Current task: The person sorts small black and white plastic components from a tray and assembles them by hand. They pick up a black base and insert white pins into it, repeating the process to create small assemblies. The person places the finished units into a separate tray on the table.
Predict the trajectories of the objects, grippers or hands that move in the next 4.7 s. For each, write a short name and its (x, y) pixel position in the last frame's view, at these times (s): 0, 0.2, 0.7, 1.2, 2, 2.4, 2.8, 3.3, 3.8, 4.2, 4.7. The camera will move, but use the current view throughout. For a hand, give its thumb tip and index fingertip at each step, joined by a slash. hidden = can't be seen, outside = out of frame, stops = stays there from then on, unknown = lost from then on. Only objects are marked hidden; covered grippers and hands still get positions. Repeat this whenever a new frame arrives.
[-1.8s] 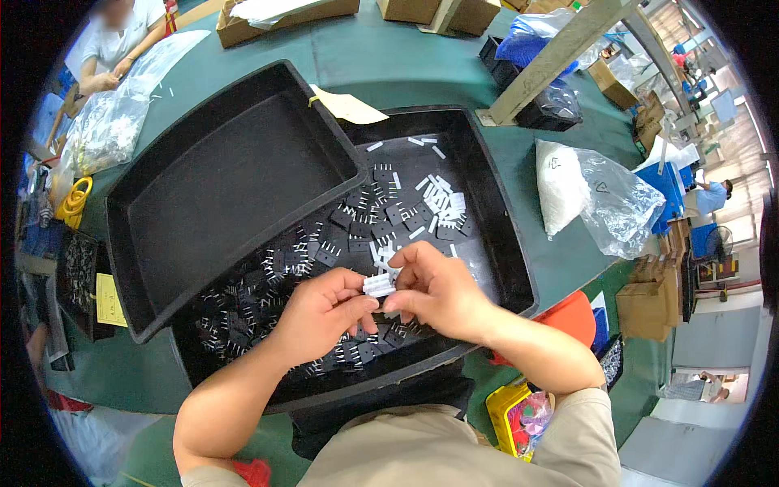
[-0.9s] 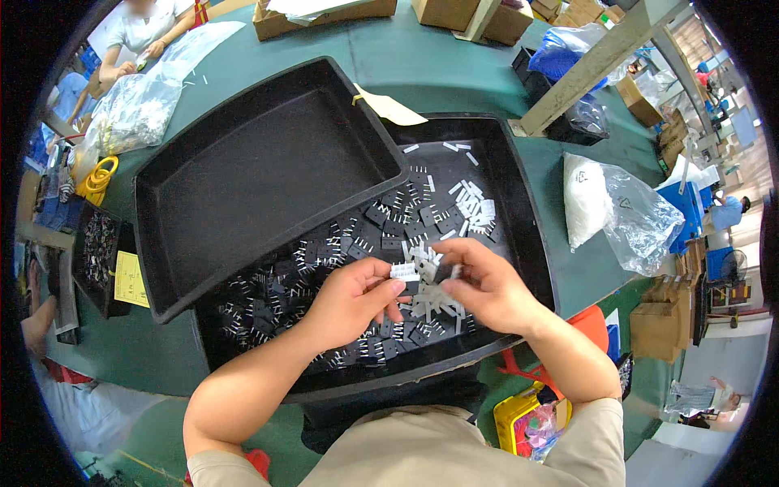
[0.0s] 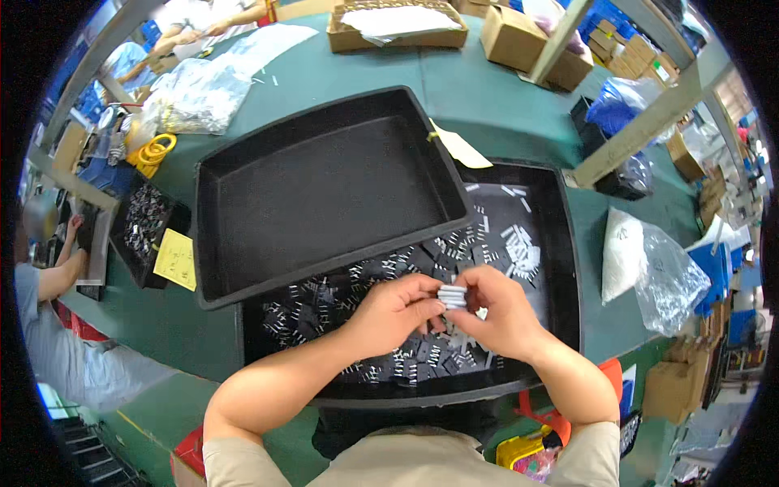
stack of black and white assemblies: (452, 296) (444, 298) (454, 297) (453, 292) (442, 311) (380, 157) (385, 127) (384, 118) stops
left hand: (437, 303)/(446, 294) (441, 309)/(452, 296) (439, 311)/(447, 276) (439, 305)/(448, 283) (434, 329)/(432, 308) (381, 181)/(372, 163) (383, 135)/(373, 124) (381, 125)/(369, 113) (388, 124)/(370, 124) (386, 122)/(369, 124) (385, 110)/(366, 117)
right hand: (450, 314)/(456, 289) (442, 316)/(448, 285) (447, 314)/(453, 284) (456, 315)/(456, 279) (448, 326)/(456, 286) (441, 335)/(443, 283) (428, 346)/(421, 307) (427, 349)/(420, 313) (429, 348)/(420, 318) (429, 347)/(422, 320) (434, 328)/(430, 307)

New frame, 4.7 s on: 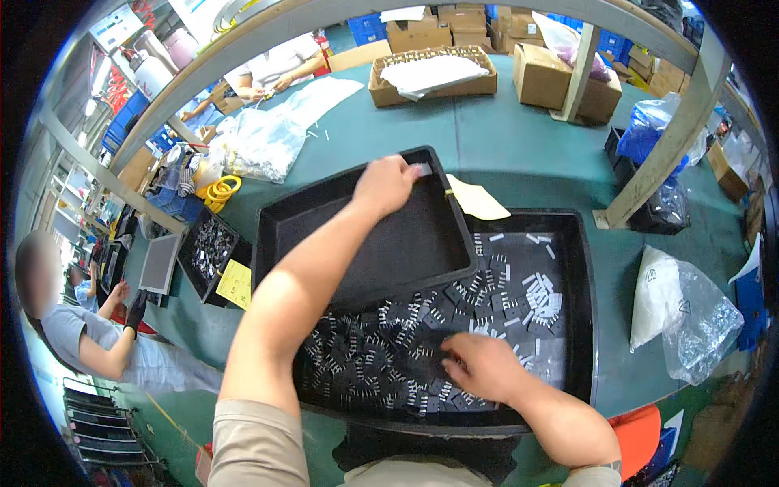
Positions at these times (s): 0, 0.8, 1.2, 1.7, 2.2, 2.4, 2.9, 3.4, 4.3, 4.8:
left hand: (418, 168)/(404, 174) (438, 345)/(442, 335) (428, 345)/(428, 337) (438, 349)/(433, 341) (430, 347)/(426, 334) (430, 342)/(430, 330) (434, 321)/(441, 318) (465, 334)/(466, 342) (470, 351)/(468, 356) (458, 347)/(461, 350)
right hand: (450, 365)/(448, 347) (459, 336)/(459, 329) (448, 340)/(446, 326) (434, 335)/(433, 323) (428, 333)/(429, 319) (427, 329)/(434, 314) (447, 338)/(442, 324) (473, 333)/(472, 323) (482, 347)/(473, 316) (479, 344)/(479, 319)

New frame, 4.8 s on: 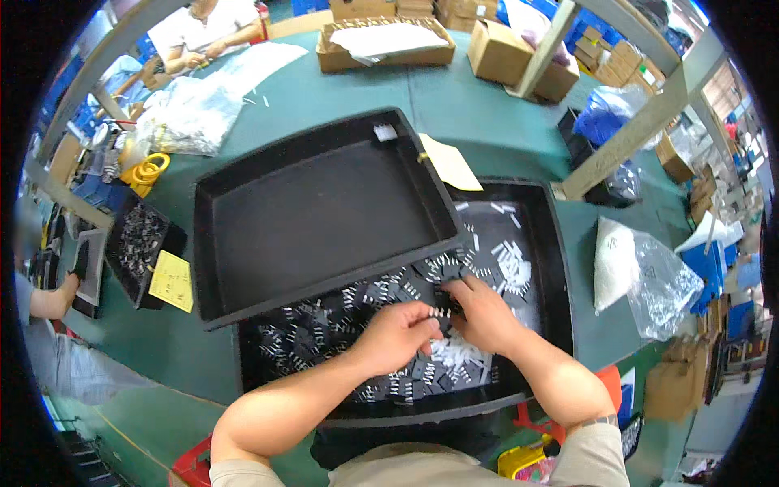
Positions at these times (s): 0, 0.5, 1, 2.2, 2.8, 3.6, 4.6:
right hand: (451, 318)/(449, 292) (468, 330)/(469, 317) (461, 332)/(463, 321) (458, 313)/(460, 304) (459, 312)/(461, 305) (452, 318)/(452, 309) (444, 330)/(444, 309)

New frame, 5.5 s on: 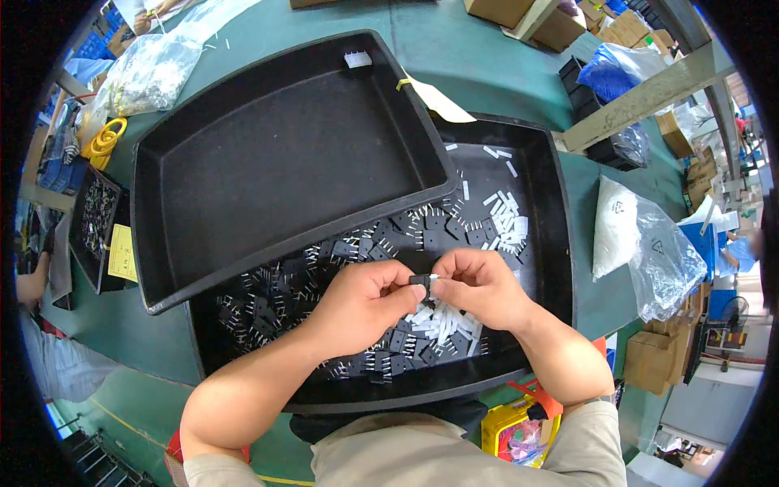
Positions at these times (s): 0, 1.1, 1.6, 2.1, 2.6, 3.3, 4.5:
black pinned component: (420, 282) (422, 287) (421, 292) (407, 286) (393, 262) (382, 263) (387, 277)
white plastic strip: (433, 284) (435, 288) (433, 292) (411, 282) (393, 258) (383, 255) (390, 272)
black pinned component: hidden hidden hidden hidden (446, 264) (410, 291) (419, 282)
left hand: (418, 292)/(412, 304) (423, 296)/(416, 307) (419, 302)/(413, 313) (413, 300)/(412, 301) (403, 263)/(408, 275) (404, 264)/(403, 269) (411, 287)/(409, 281)
right hand: (432, 289)/(435, 289) (435, 291)/(437, 288) (434, 296)/(435, 296) (434, 280)/(437, 268) (437, 275)/(448, 266) (422, 321)/(422, 312) (456, 270)/(463, 258)

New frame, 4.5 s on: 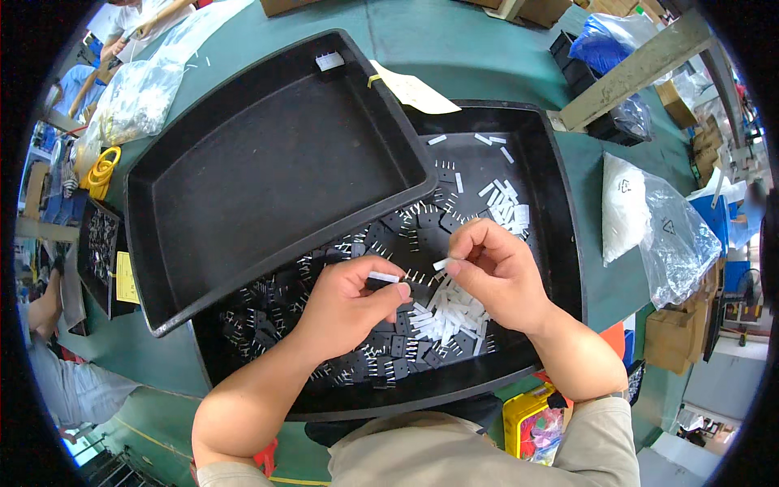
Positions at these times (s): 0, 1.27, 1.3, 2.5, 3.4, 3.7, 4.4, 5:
black pinned component: (381, 281) (391, 296) (391, 296) (395, 297) (380, 271) (378, 268) (371, 263) (370, 271)
white plastic strip: (383, 276) (394, 293) (394, 294) (398, 295) (383, 268) hidden hidden hidden
black pinned component: (414, 284) (417, 317) (417, 318) (416, 308) (423, 274) (404, 297) (375, 260) (373, 268)
white plastic strip: (442, 264) (423, 302) (423, 302) (422, 304) (427, 268) (409, 289) hidden hidden
left hand: (406, 290)/(405, 284) (411, 313)/(408, 312) (412, 314)/(408, 314) (414, 311)/(410, 312) (402, 268)/(410, 284) (400, 261)/(419, 293) (400, 261)/(402, 269) (403, 274)/(397, 280)
right hand: (450, 270)/(456, 257) (430, 313)/(425, 287) (430, 315)/(424, 289) (426, 309)/(429, 309) (429, 289)/(426, 282) (417, 295)/(423, 280) (422, 316)/(410, 305) (440, 282)/(424, 238)

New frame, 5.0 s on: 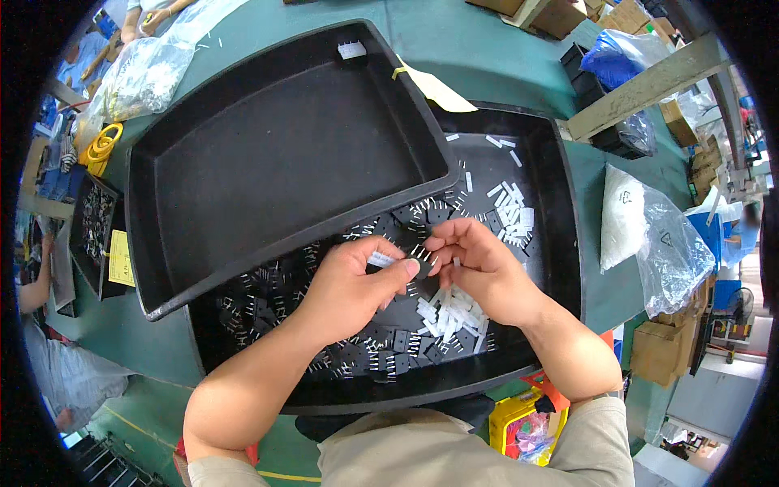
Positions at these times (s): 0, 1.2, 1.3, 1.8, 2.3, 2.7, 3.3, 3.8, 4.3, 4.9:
black pinned component: (379, 263) (389, 282) (389, 285) (387, 283) (387, 283) (387, 282) (384, 275) (389, 282) (391, 285) (386, 280)
black pinned component: (382, 259) (394, 278) (394, 281) (392, 279) (392, 280) (392, 279) (388, 272) (392, 278) (395, 281) (390, 277)
black pinned component: (421, 259) (435, 288) (435, 289) (434, 289) (433, 293) (432, 293) (428, 284) (429, 291) (430, 294) (427, 286)
white plastic strip: (456, 262) (460, 274) (456, 276) (449, 268) (439, 267) (436, 269) (435, 272) (432, 277) (434, 284) (431, 277)
left hand: (412, 267)/(405, 273) (426, 290)/(417, 292) (426, 294)/(417, 295) (424, 292)/(417, 297) (425, 292)/(417, 300) (425, 292)/(417, 299) (421, 284)/(414, 291) (423, 291)/(415, 295) (422, 295)/(415, 300) (421, 289)/(415, 292)
right hand: (447, 277)/(434, 233) (465, 257)/(459, 253) (461, 263)/(455, 253) (455, 261)/(453, 258) (449, 273)/(452, 263) (448, 278)/(453, 269) (449, 286)/(447, 271) (443, 284)/(441, 263) (440, 293)/(442, 293) (437, 287)/(438, 289)

